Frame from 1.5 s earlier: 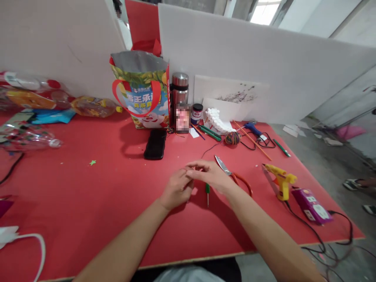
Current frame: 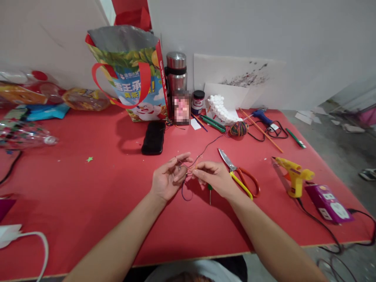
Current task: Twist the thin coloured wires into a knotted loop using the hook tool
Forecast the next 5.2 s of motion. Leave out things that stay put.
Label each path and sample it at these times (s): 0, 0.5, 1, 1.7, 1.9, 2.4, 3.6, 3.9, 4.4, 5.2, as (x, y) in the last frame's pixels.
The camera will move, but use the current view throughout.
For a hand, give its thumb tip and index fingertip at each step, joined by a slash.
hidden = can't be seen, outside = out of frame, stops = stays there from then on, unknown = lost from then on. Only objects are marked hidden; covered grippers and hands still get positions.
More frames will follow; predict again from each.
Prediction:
left hand: (178, 160)/(188, 155) (179, 155)/(187, 155) (183, 157)/(191, 157) (180, 155)/(187, 154) (180, 155)/(187, 154) (186, 159)/(193, 156) (190, 162)/(196, 161) (194, 164)/(198, 164) (182, 157)/(187, 153) (192, 164)/(198, 173)
right hand: (193, 171)/(192, 176) (193, 171)/(193, 177) (202, 165)/(201, 166) (194, 168)/(193, 169) (193, 170)/(190, 172) (192, 175)/(183, 176) (196, 170)/(189, 169) (199, 168)/(192, 166) (198, 169)/(195, 170) (208, 157)/(205, 158)

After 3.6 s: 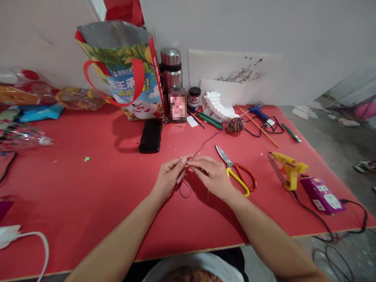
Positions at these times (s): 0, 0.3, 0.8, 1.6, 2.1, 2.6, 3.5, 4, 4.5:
thin multicoloured cord: (185, 172) (185, 172) (184, 173) (187, 168) (192, 170) (191, 167) (189, 168) (194, 166) (198, 167)
left hand: (187, 159)/(193, 157) (190, 161)/(195, 161) (179, 154)/(184, 150) (189, 160)/(195, 170) (196, 171)/(190, 192) (192, 161)/(197, 161) (191, 164)/(194, 166) (196, 175)/(204, 167) (199, 171)/(204, 166)
right hand: (193, 167)/(186, 165) (196, 164)/(188, 162) (195, 166)/(192, 166) (205, 154)/(202, 154) (210, 149)/(208, 149) (204, 156)/(199, 156) (194, 167)/(188, 165) (202, 153)/(203, 155) (208, 151)/(208, 152)

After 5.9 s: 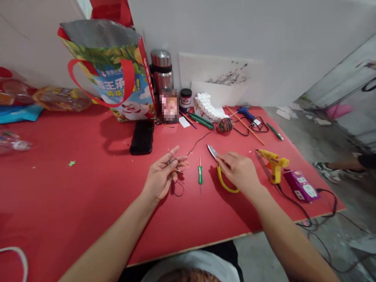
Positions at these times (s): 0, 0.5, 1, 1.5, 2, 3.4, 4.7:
green-handled crochet hook: (200, 175) (199, 173) (190, 182) (193, 189) (227, 165) (189, 171) (183, 178)
left hand: (180, 161)/(179, 147) (177, 160)/(178, 147) (177, 160)/(179, 146) (176, 159)/(177, 147) (174, 158)/(176, 147) (173, 155)/(173, 144) (172, 154)/(170, 144)
right hand: (218, 157)/(217, 158) (197, 183)/(198, 183) (199, 183)/(187, 180) (192, 195)/(192, 193) (223, 159)/(226, 159) (178, 172)/(178, 173) (173, 183)/(178, 185)

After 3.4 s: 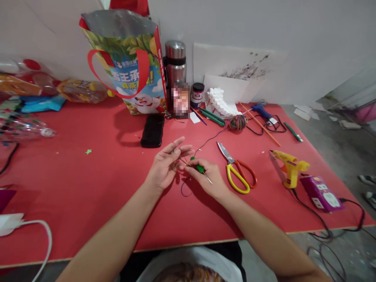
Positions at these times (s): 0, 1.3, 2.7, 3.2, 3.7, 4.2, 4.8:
thin multicoloured cord: (184, 168) (181, 163) (188, 162) (188, 163) (192, 165) (183, 161) (173, 157)
green-handled crochet hook: (198, 167) (192, 174) (205, 160) (204, 167) (201, 161) (194, 173) (186, 179)
left hand: (183, 150)/(184, 139) (182, 149)/(180, 139) (186, 153)/(183, 143) (185, 153)/(182, 144) (184, 151)/(184, 142) (185, 154)/(188, 143) (172, 146)/(170, 139)
right hand: (187, 167)/(186, 168) (182, 178)/(186, 180) (189, 162)/(194, 157) (196, 164)/(192, 164) (191, 161)/(185, 158) (185, 171)/(181, 173) (179, 179)/(180, 181)

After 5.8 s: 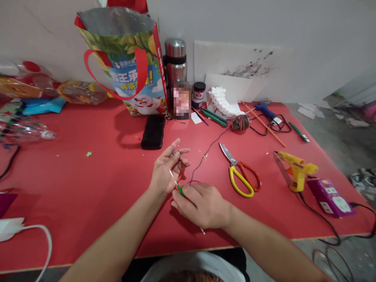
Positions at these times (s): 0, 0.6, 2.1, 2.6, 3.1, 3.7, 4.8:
thin multicoloured cord: (183, 175) (190, 169) (190, 170) (185, 164) (191, 169) (183, 170) (189, 175)
green-handled crochet hook: (184, 197) (220, 172) (217, 165) (199, 171) (212, 169) (201, 184) (225, 164)
left hand: (182, 153)/(180, 140) (188, 155)/(186, 142) (191, 158)/(190, 146) (186, 156)/(186, 142) (185, 153)/(184, 141) (180, 151)/(179, 138) (191, 159)/(191, 145)
right hand: (174, 206)/(175, 195) (211, 169)/(202, 159) (210, 162)/(203, 156) (186, 181)/(186, 169) (200, 170)/(199, 170) (194, 185)/(188, 182) (222, 160)/(212, 156)

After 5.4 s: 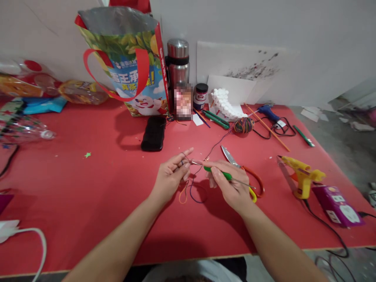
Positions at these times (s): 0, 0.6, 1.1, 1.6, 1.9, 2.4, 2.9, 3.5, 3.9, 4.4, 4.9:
thin multicoloured cord: (190, 180) (190, 180) (190, 180) (189, 181) (189, 180) (189, 181) (198, 172) (196, 171) (194, 173) (191, 172) (191, 175)
green-handled crochet hook: (218, 172) (219, 170) (217, 172) (213, 170) (213, 169) (224, 175) (216, 173) (211, 178) (210, 179) (203, 183) (198, 186)
left hand: (192, 164)/(192, 148) (193, 163)/(193, 148) (192, 163)/(191, 148) (192, 163)/(192, 148) (192, 163)/(192, 149) (190, 162)/(188, 146) (202, 174)/(204, 154) (199, 168)/(201, 156) (197, 165)/(202, 162) (194, 165)/(194, 159) (193, 166)/(193, 157)
right hand: (214, 169)/(201, 161) (215, 166)/(203, 160) (211, 170)/(199, 161) (210, 168)/(200, 159) (210, 168)/(200, 159) (226, 165)/(214, 172) (199, 167)/(199, 174) (202, 174)/(194, 169) (198, 172)/(193, 173) (196, 176)/(191, 171) (198, 174)/(190, 165)

